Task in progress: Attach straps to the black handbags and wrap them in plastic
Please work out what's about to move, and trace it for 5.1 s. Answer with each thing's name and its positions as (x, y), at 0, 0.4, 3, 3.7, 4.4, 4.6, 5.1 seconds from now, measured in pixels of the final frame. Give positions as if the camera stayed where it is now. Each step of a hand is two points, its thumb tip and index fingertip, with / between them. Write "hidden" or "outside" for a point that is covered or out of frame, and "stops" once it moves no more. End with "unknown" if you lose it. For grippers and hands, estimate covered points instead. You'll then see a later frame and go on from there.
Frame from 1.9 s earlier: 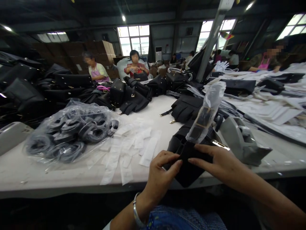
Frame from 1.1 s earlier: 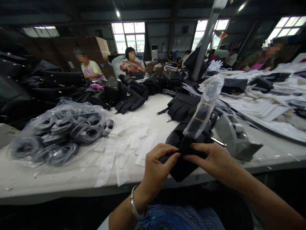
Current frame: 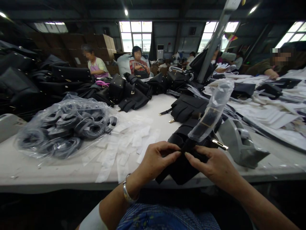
black handbag with strap: (188, 152) (189, 151) (196, 147) (197, 148) (199, 147) stops
small clear plastic sleeve: hidden hidden (148, 169) (152, 194) (163, 185) (163, 188) (163, 188)
right hand: (186, 154)/(182, 153) (186, 154)/(181, 152) (146, 176)/(146, 178) (179, 186)/(178, 184) (182, 173)/(182, 180) (182, 172)/(181, 178) (181, 171)/(180, 175)

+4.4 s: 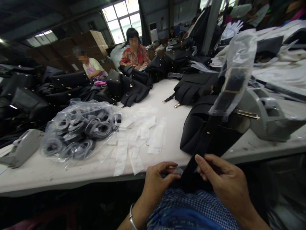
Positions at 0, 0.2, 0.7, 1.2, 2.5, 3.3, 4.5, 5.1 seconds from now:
small clear plastic sleeve: (177, 172) (178, 175) (178, 175) (179, 175) (194, 159) (194, 156) (192, 151) (194, 148)
left hand: (179, 176)/(177, 165) (180, 178)/(178, 168) (180, 179)/(177, 167) (181, 179)/(176, 164) (199, 147)/(197, 143) (193, 145)/(195, 146) (200, 155)/(199, 157) (198, 156)/(195, 154)
right hand: (196, 159)/(197, 166) (195, 158)/(196, 164) (194, 157)/(194, 161) (194, 157)/(194, 163) (211, 154)/(205, 153) (200, 142)/(202, 150) (203, 144)/(207, 158) (292, 106)/(287, 113)

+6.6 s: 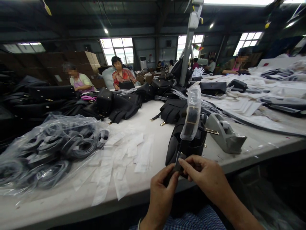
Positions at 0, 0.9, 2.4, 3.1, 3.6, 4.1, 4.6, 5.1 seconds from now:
black handbag with strap: (186, 144) (187, 145) (202, 138) (180, 142) (185, 137) (189, 137) (192, 136) (191, 135)
small clear plastic sleeve: (177, 165) (183, 170) (250, 143) hidden hidden hidden hidden hidden
small clear plastic sleeve: hidden hidden hidden hidden (143, 152) (144, 156) (150, 150) (159, 154)
left hand: (179, 173)/(179, 166) (181, 171)/(183, 190) (153, 151)/(149, 139) (159, 157)/(165, 161) (166, 165)/(168, 167) (146, 151)/(143, 152) (150, 150)/(147, 152) (161, 158)/(159, 153)
right hand: (178, 160)/(182, 170) (180, 168)/(174, 165) (207, 52)/(202, 69) unknown

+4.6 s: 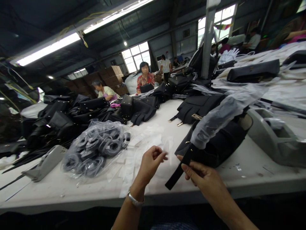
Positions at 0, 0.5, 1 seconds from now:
small clear plastic sleeve: (166, 153) (174, 159) (158, 165)
left hand: (166, 153)/(163, 155) (176, 163)/(176, 157) (163, 175)/(161, 177)

